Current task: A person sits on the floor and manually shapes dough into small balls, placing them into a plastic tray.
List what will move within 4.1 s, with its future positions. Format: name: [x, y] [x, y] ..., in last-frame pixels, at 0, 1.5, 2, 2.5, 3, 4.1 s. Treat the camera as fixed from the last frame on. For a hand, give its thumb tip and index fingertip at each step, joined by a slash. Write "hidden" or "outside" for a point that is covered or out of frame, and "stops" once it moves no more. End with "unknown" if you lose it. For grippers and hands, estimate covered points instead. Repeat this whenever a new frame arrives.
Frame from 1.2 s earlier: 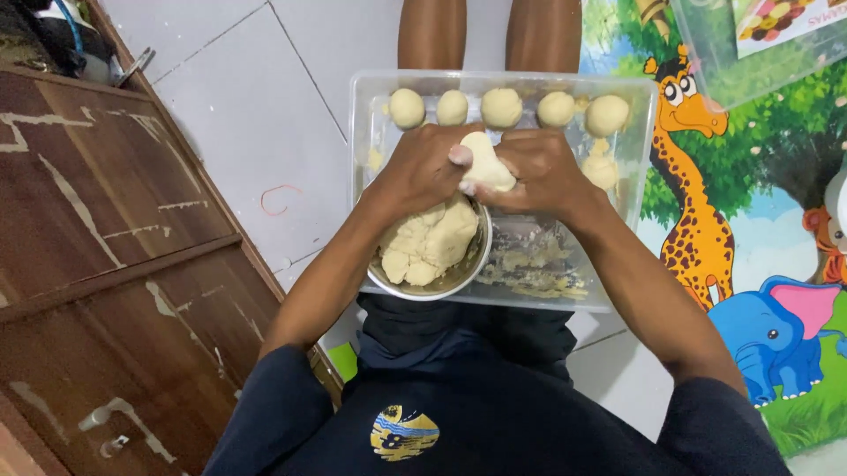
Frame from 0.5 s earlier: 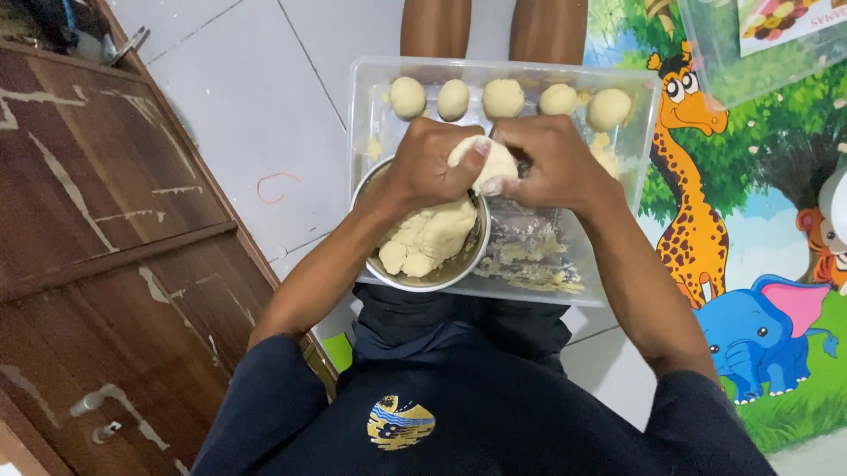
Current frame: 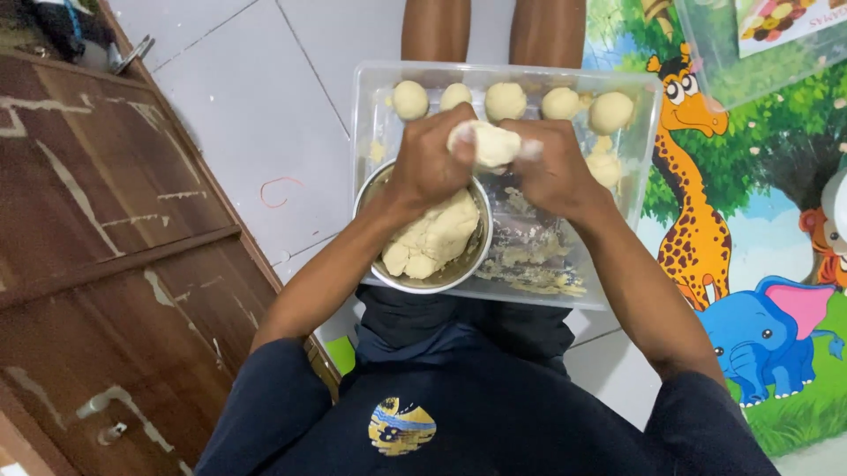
pale piece of dough: [487, 143] [497, 147] [488, 151] [500, 137] [499, 159] [499, 136]
left hand: [471, 137]/[474, 142] [494, 153]/[489, 109] [464, 139]/[451, 169] [513, 173]/[486, 138] [480, 142]/[493, 140] [518, 175]/[482, 123]
right hand: [514, 142]/[517, 170] [501, 134]/[524, 170] [489, 165]/[525, 178] [511, 132]/[520, 160] [488, 169]/[515, 169] [503, 135]/[526, 165]

